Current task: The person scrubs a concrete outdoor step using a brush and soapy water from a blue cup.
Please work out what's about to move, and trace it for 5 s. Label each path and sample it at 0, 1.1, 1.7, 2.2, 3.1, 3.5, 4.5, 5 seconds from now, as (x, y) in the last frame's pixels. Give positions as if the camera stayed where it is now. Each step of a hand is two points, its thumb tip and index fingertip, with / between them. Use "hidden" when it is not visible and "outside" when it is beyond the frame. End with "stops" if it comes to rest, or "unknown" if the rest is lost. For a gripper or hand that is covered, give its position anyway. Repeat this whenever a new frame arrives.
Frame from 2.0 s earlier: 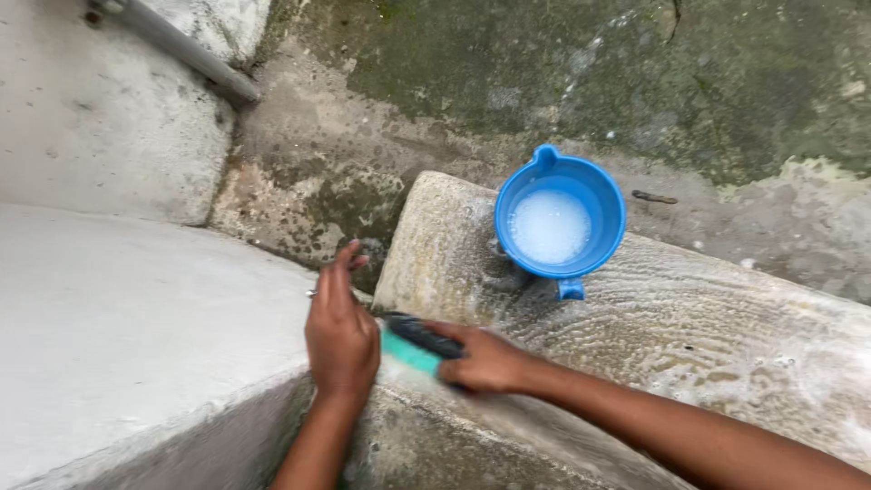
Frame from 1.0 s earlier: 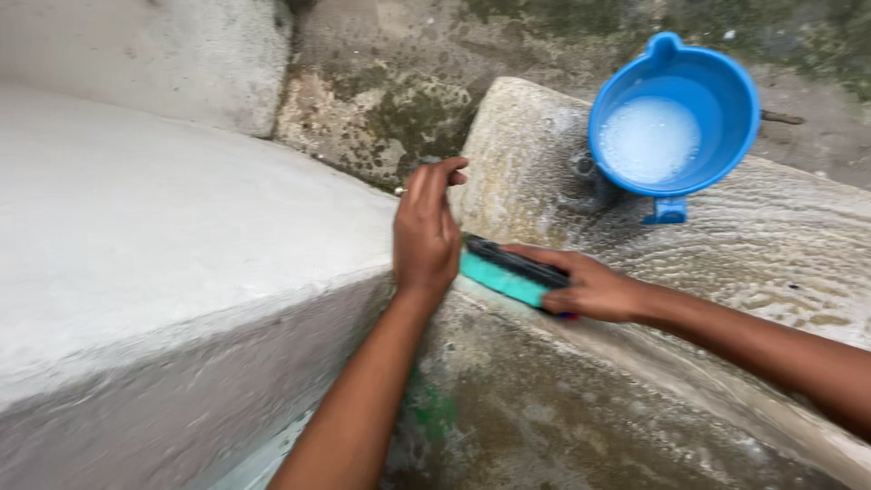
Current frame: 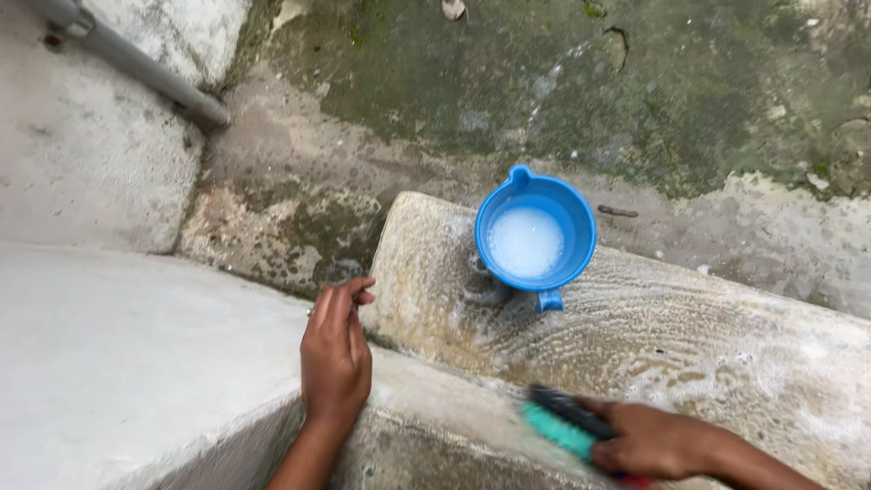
blue plastic cup: (535, 233) (535, 233) (535, 233) (535, 233) (533, 225) (738, 319) (589, 268) (541, 285)
black scrub brush with teal bristles: (576, 429) (753, 476) outside outside (661, 361) (690, 399) (636, 331) (798, 480)
left hand: (347, 311)/(367, 280) (622, 442)/(599, 415) (621, 440)/(599, 427) (623, 438)/(587, 425) (512, 255)/(498, 231) (670, 320)/(670, 250) (551, 296)/(537, 245) (514, 312)/(504, 279)
right hand: (597, 455)/(571, 396) outside outside outside (659, 345)/(665, 322) (648, 327)/(649, 331) (639, 356)/(630, 308) (705, 463)/(679, 417)

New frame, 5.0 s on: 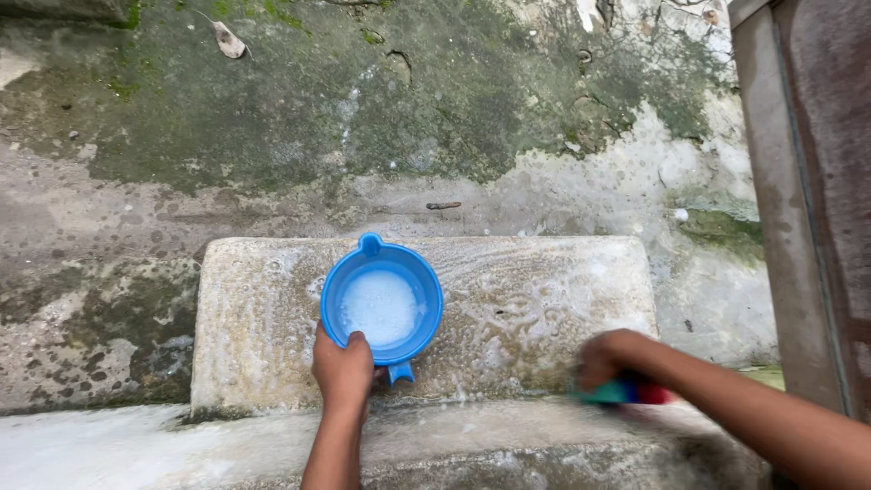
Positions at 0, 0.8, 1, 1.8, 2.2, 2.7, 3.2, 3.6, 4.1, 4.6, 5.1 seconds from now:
blue plastic cup: (381, 304) (379, 302) (379, 302) (379, 302) (379, 302) (379, 302) (379, 302) (379, 302) (379, 302) (386, 283) (460, 272)
black scrub brush with teal bristles: (621, 389) (672, 405) (582, 428) (681, 403) (673, 412) (634, 415) (656, 407) (594, 382) (548, 397) (497, 274) (425, 202)
left hand: (360, 338)/(344, 309) (515, 334)/(522, 286) (470, 344)/(480, 288) (448, 331)/(464, 287) (450, 333)/(467, 289) (450, 329)/(468, 284) (443, 332)/(467, 291) (447, 326)/(470, 282) (488, 304)/(507, 276) (354, 311)/(349, 281) (392, 261)/(380, 201)
right hand: (559, 407)/(534, 376) (568, 408)/(555, 379) (542, 407)/(532, 378) (643, 396)/(657, 381) (626, 397)/(647, 399) (590, 400)/(609, 401) (603, 395)/(624, 392) (577, 393)/(595, 389) (521, 408)/(532, 395) (456, 275)/(490, 228) (419, 299)/(429, 149)

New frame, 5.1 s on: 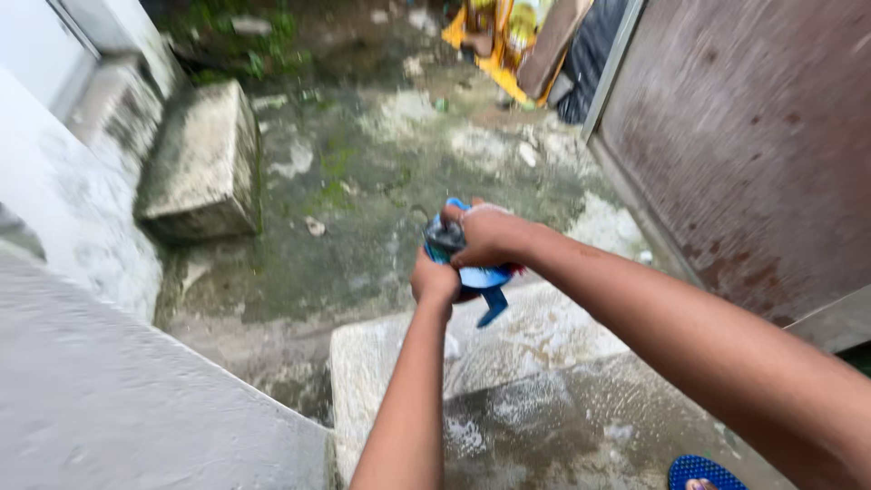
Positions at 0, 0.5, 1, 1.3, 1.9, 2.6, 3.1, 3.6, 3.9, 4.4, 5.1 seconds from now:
blue plastic cup: (476, 269) (530, 301) (518, 366) (567, 429) outside outside outside outside stops
black scrub brush with teal bristles: (453, 245) (658, 340) (674, 446) (674, 446) (674, 446) (612, 425) (597, 408) (577, 425) (526, 382) (574, 347) (487, 445)
left hand: (446, 262)/(435, 243) (483, 315)/(479, 269) (479, 390)/(465, 334) (530, 473)/(507, 410) outside outside outside outside/(366, 462) outside outside outside
right hand: (459, 259)/(449, 213) (645, 387)/(615, 339) (591, 413)/(585, 397) (470, 457)/(482, 450) outside (590, 468)/(604, 407) (579, 464)/(588, 413) (566, 479)/(576, 449) (507, 430)/(550, 389) (554, 389)/(575, 359) outside/(490, 446)

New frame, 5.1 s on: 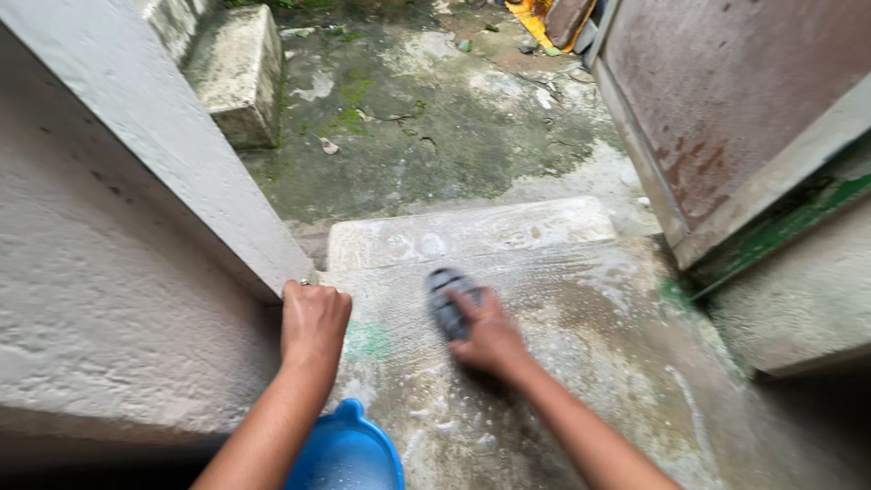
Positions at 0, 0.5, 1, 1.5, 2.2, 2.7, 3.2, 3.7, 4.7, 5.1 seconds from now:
blue plastic cup: (347, 459) (347, 459) (347, 459) (347, 459) (347, 459) (347, 459) (347, 459) (347, 459) outside hidden
black scrub brush with teal bristles: (456, 305) (454, 318) (551, 275) (517, 247) (374, 338) (611, 310) (636, 390) (487, 410) (468, 322) (337, 411)
left hand: (326, 309)/(328, 319) (328, 321)/(330, 331) (325, 323)/(326, 336) (326, 325)/(325, 336) (333, 317)/(336, 321) (318, 327)/(321, 326) (294, 332)/(299, 326) (295, 328)/(299, 322) (404, 488)/outside outside
right hand: (461, 348)/(454, 291) (460, 364)/(474, 317) (515, 305)/(549, 264) (497, 262)/(501, 241) (386, 375)/(359, 319) (602, 352)/(622, 291) (643, 418)/(663, 351) (491, 421)/(513, 404) (466, 369)/(455, 310) (341, 470)/(317, 390)

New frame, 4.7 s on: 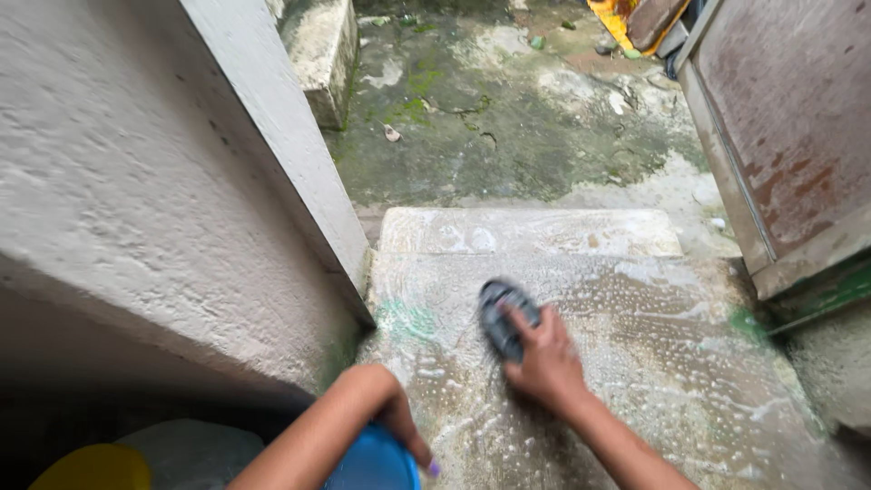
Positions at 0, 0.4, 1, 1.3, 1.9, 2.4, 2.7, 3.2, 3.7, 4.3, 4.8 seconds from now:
black scrub brush with teal bristles: (510, 321) (370, 389) (415, 429) (656, 374) (607, 282) (392, 268) (645, 252) (455, 334) (623, 323) (532, 405) (766, 394)
left hand: (434, 471)/(386, 467) outside (409, 337)/(410, 331) (391, 333)/(388, 289) (367, 320)/(366, 328) (370, 324)/(367, 333) (372, 315)/(365, 324) (397, 303)/(395, 292) (395, 308)/(400, 308) (408, 313)/(405, 309) (403, 325)/(403, 318)
right hand: (507, 366)/(503, 305) (374, 442)/(361, 362) (407, 466)/(418, 397) (609, 403)/(668, 383) (585, 315)/(624, 257) (402, 309)/(387, 253) (618, 272)/(694, 244) (471, 380)/(449, 318) (634, 371)/(639, 308) (533, 404)/(547, 394) (716, 398)/(773, 371)

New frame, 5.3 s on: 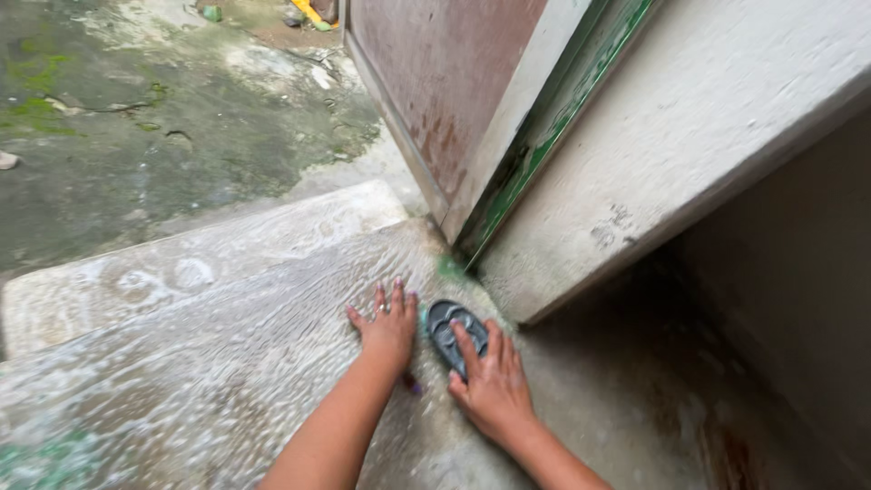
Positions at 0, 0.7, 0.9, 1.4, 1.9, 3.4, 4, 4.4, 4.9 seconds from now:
black scrub brush with teal bristles: (459, 338) (514, 352) (502, 324) (488, 302) (491, 307) (492, 320) (469, 288) (452, 274) (461, 282)
left hand: (411, 391)/(409, 294) (403, 340)/(405, 300) (402, 392)/(399, 305) stops
right hand: (453, 376)/(460, 321) (524, 368)/(510, 330) (512, 345)/(497, 308) (487, 343)/(485, 296) (508, 324)/(487, 288) (472, 350)/(480, 304) (468, 319)/(455, 283) (450, 300)/(439, 276) (451, 311)/(432, 284)

